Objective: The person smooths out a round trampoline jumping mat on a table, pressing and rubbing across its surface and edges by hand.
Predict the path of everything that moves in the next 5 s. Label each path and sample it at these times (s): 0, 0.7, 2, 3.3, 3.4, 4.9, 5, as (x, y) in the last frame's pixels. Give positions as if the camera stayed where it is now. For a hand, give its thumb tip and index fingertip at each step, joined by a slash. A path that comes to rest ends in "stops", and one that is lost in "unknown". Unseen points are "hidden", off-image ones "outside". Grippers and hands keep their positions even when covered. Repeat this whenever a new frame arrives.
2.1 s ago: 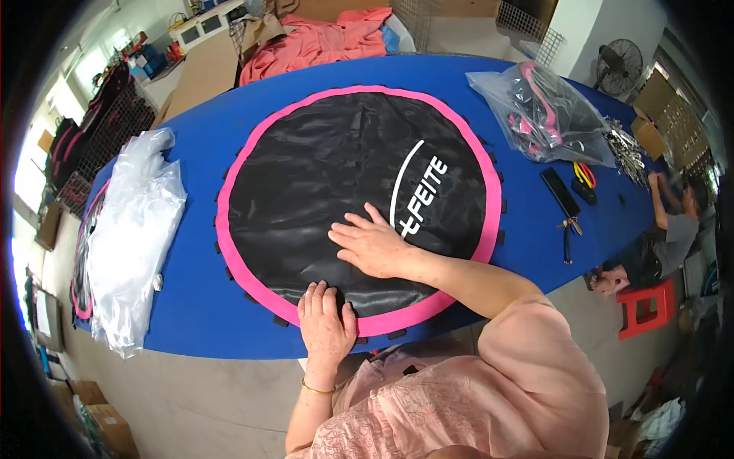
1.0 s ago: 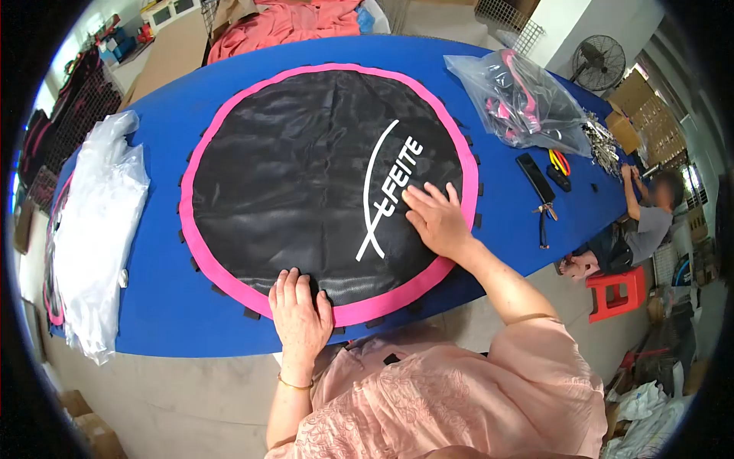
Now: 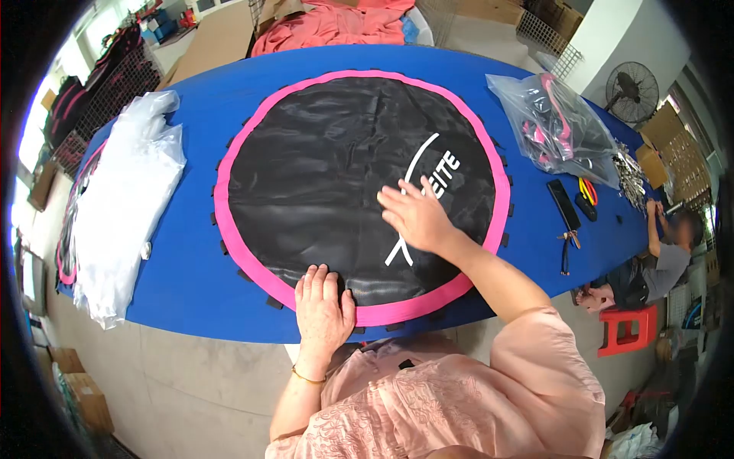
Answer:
left hand: (345, 293)/(332, 272) (346, 294)/(334, 273) (283, 287)/(267, 271) (289, 285)/(271, 268) (289, 285)/(271, 268) unknown
right hand: (387, 216)/(383, 195) (338, 230)/(329, 212) (283, 274)/(265, 261) (393, 299)/(374, 283) (385, 298)/(366, 282) (391, 153)/(391, 140) (402, 141)/(403, 130)

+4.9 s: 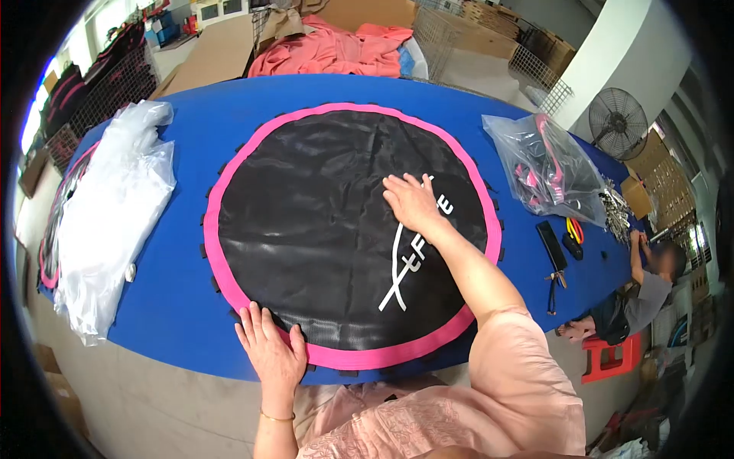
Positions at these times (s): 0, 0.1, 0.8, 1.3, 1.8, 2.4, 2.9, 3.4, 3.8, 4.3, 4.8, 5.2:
right hand: (387, 195)/(387, 181) (398, 183)/(399, 170) (368, 168)/(371, 158) (327, 206)/(327, 193) (329, 219)/(329, 201) (382, 217)/(380, 200) (317, 277)/(310, 257) (299, 269)/(290, 251) (237, 265)/(229, 247) (264, 199)/(263, 183) (323, 153)/(328, 141) (252, 174)/(253, 161)

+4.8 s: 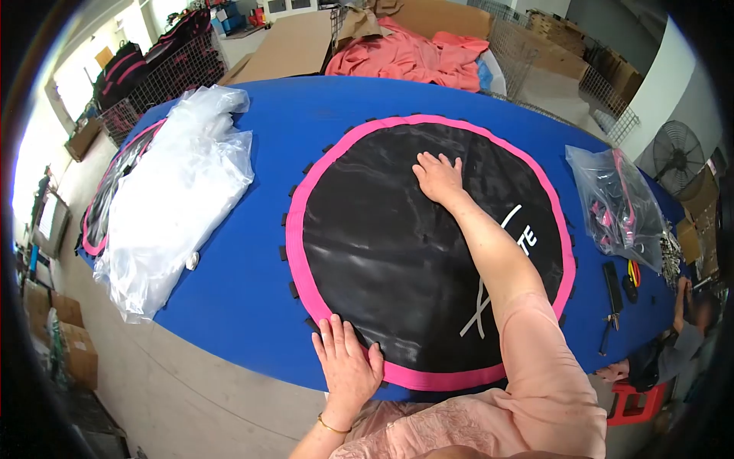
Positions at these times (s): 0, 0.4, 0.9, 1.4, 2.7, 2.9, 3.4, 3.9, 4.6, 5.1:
right hand: (416, 167)/(421, 154) (341, 178)/(342, 164) (362, 198)/(360, 182) (445, 167)/(449, 157) (494, 173)/(497, 164) (467, 171)/(469, 162) (393, 223)/(394, 202) (463, 237)/(463, 218) (428, 244)/(427, 223) (452, 290)/(447, 268)

